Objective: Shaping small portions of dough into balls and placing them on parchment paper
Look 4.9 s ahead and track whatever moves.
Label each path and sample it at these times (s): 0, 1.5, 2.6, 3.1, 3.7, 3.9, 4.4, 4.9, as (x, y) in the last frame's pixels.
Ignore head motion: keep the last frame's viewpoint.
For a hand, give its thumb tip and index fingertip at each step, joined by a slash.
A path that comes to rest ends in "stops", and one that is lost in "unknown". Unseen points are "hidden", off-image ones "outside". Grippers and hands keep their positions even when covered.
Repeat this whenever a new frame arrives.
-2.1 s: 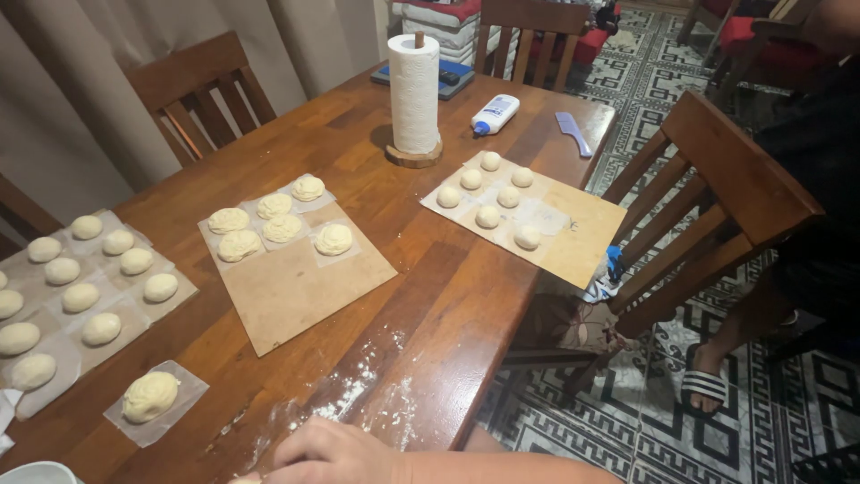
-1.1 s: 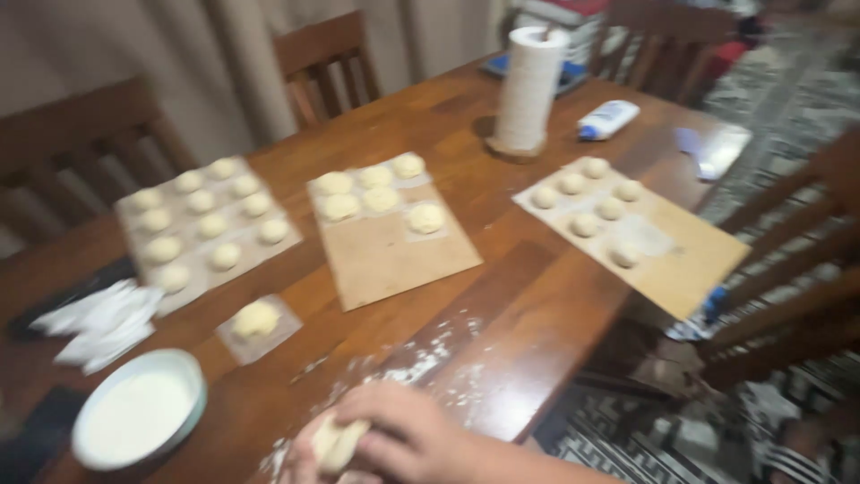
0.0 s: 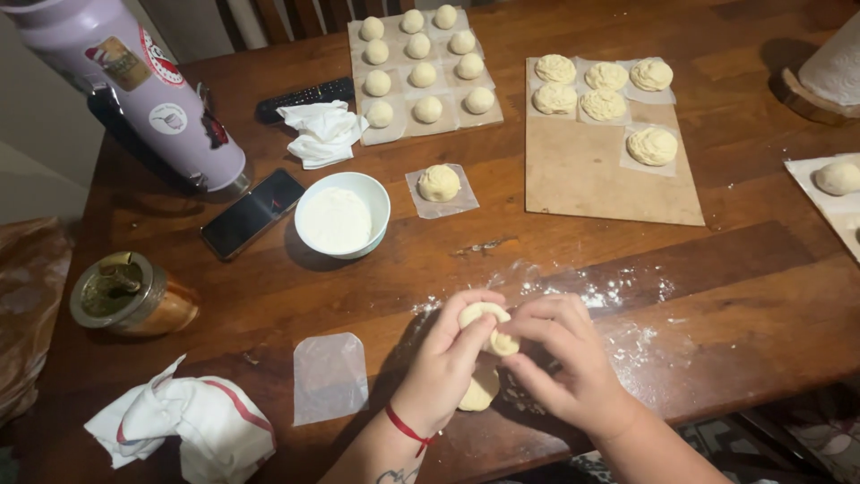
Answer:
small dough ball: (489, 327) (487, 330) (506, 306) (483, 328) (479, 334) (488, 331) (487, 335) (491, 344)
left hand: (490, 316)/(506, 306) (489, 316)/(503, 300) (506, 330)/(495, 288) (477, 324)/(492, 301) (473, 316)/(486, 308) (488, 335)/(492, 321) (482, 333)/(490, 323) (498, 325)/(513, 322)
right hand: (507, 359)/(506, 330) (504, 359)/(504, 328) (528, 335)/(526, 313) (514, 356)/(508, 324) (522, 357)/(514, 328) (523, 349)/(521, 325) (522, 353)/(515, 328) (508, 351)/(498, 325)

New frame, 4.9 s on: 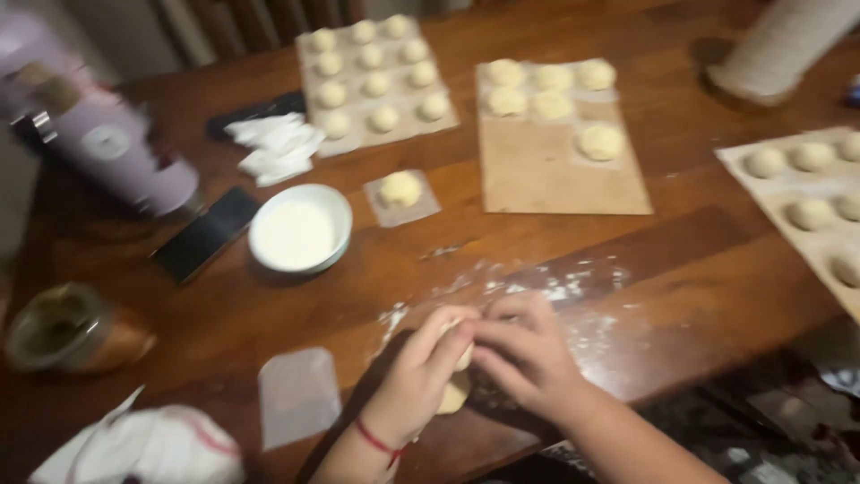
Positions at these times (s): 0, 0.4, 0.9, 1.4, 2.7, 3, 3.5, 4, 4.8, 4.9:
small dough ball: (460, 346) (443, 349) (450, 350) (490, 380) (601, 316) (597, 330) (590, 354) (587, 328) (571, 347) (568, 349)
left hand: (465, 327)/(481, 322) (435, 318)/(458, 327) (455, 374)/(462, 282) (488, 407)/(504, 325) (448, 343)/(457, 297) (455, 349)/(466, 305) (441, 346)/(455, 301) (439, 343)/(450, 299) (413, 340)/(453, 300) (416, 342)/(452, 299)
right hand: (476, 351)/(465, 327) (460, 370)/(459, 323) (473, 365)/(444, 348) (504, 384)/(483, 359) (593, 313)/(587, 282) (571, 376)/(550, 334) (596, 378)/(586, 339) (584, 344)/(579, 308) (540, 391)/(521, 354) (501, 388)/(484, 347)

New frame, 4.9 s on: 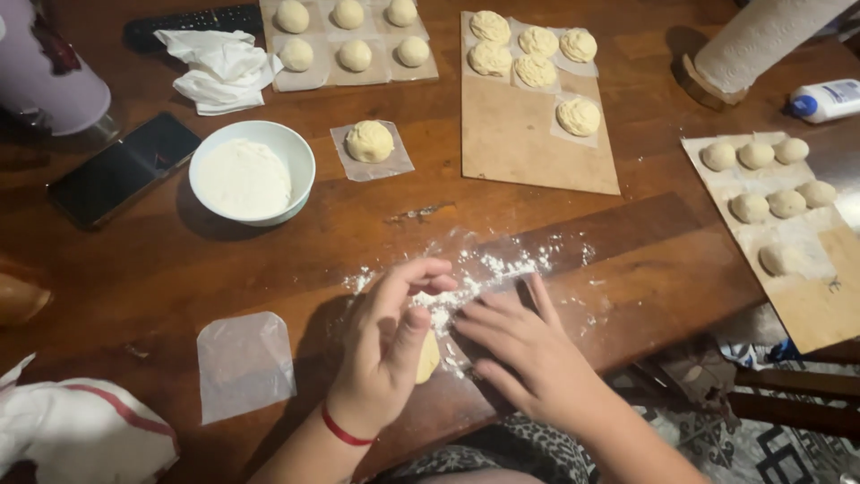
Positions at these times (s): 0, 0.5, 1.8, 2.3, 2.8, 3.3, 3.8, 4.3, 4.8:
small dough ball: (543, 324) (532, 335) (532, 267) (548, 253) (552, 245) (553, 265) (553, 286) (553, 309) (539, 307)
left hand: (415, 315)/(444, 268) (393, 311)/(430, 263) (388, 320)/(432, 272) (396, 318)/(436, 275) (414, 323)/(446, 279) (413, 317)/(443, 283) (429, 328)/(459, 290) stops
right hand: (478, 361)/(460, 319) (546, 357)/(529, 318) (541, 272)/(531, 239) (564, 253)/(546, 228) (557, 248)/(542, 219) (533, 261)/(517, 228) (492, 296)/(479, 256) (568, 332)/(568, 287) (542, 327)/(543, 290)

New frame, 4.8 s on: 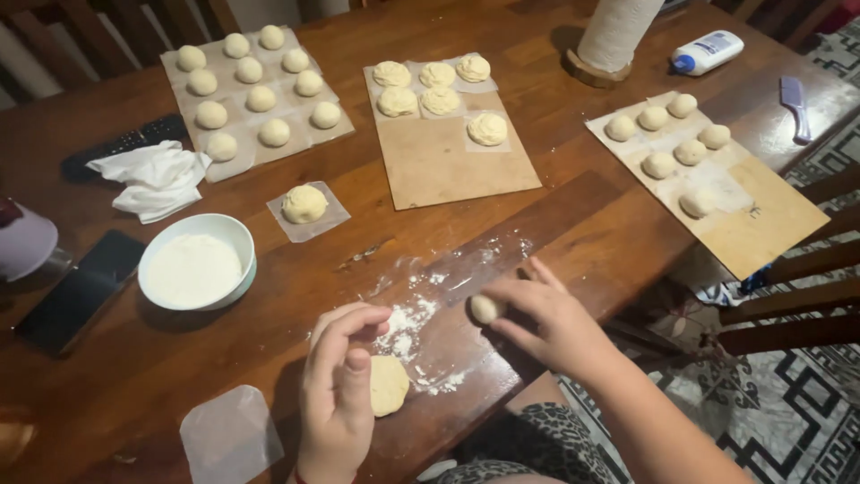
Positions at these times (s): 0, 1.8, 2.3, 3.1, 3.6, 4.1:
small dough ball: (485, 308) (729, 180) (726, 179) hidden hidden hidden
flattish round dough portion: (386, 384) (386, 384) (386, 384) (386, 384) (378, 389) (408, 340)
right hand: (493, 325)/(484, 292) (727, 191)/(733, 167) (729, 188)/(733, 163) (580, 285)/(553, 260) (407, 397)/(381, 401) (433, 364)/(404, 357)

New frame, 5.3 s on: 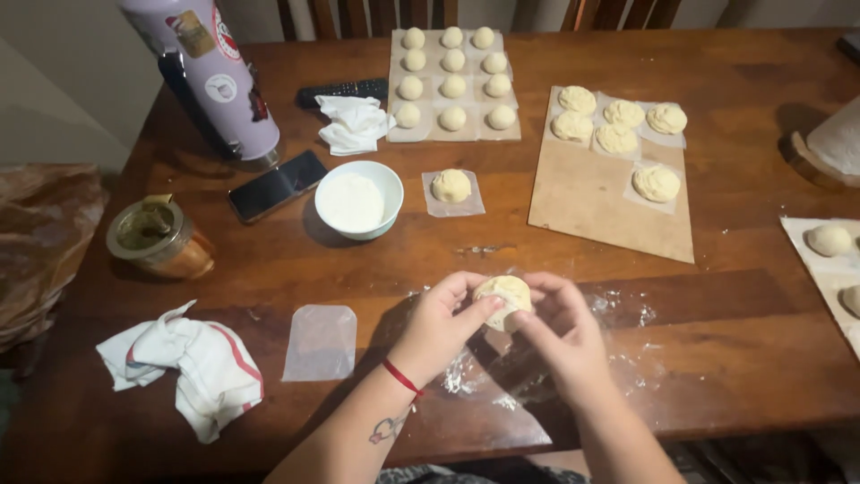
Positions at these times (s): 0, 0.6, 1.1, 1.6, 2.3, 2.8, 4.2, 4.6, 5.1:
flattish round dough portion: (503, 300) (501, 309) (490, 307) (481, 305) (510, 303) (484, 310) (489, 309) (487, 312) (489, 329)
left hand: (499, 303)/(498, 291) (491, 303)/(487, 281) (512, 335)/(510, 293) (497, 306)/(505, 293) (497, 317)/(492, 291) (493, 317)/(504, 293) (504, 322)/(502, 300) (488, 308)/(507, 297) (483, 304)/(510, 293)
right hand: (517, 318)/(522, 284) (506, 336)/(518, 299) (509, 339)/(511, 309) (496, 337)/(503, 316) (523, 327)/(532, 298) (495, 341)/(519, 301) (501, 340)/(512, 312) (499, 343)/(504, 311) (497, 349)/(495, 314)

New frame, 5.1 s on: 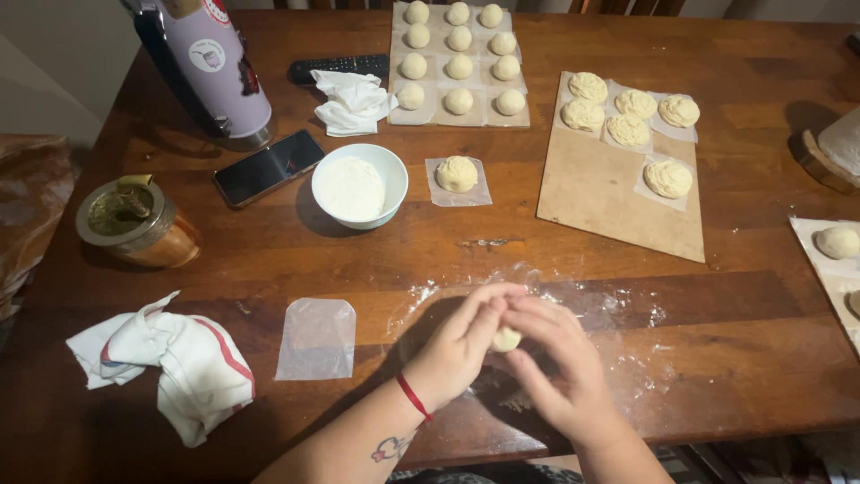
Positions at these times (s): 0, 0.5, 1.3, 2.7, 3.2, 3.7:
flattish round dough portion: (505, 335) (516, 305) (503, 331) (500, 341) (488, 341) (490, 346)
left hand: (497, 306)/(524, 293) (520, 325)/(518, 289) (505, 308)/(516, 317) (512, 319)/(520, 333) (482, 307)/(508, 324) (515, 356)/(535, 314)
right hand: (512, 354)/(510, 317) (529, 332)/(531, 308) (509, 350)/(526, 322) (506, 354)/(523, 316) (488, 367)/(492, 322) (515, 360)/(476, 350)

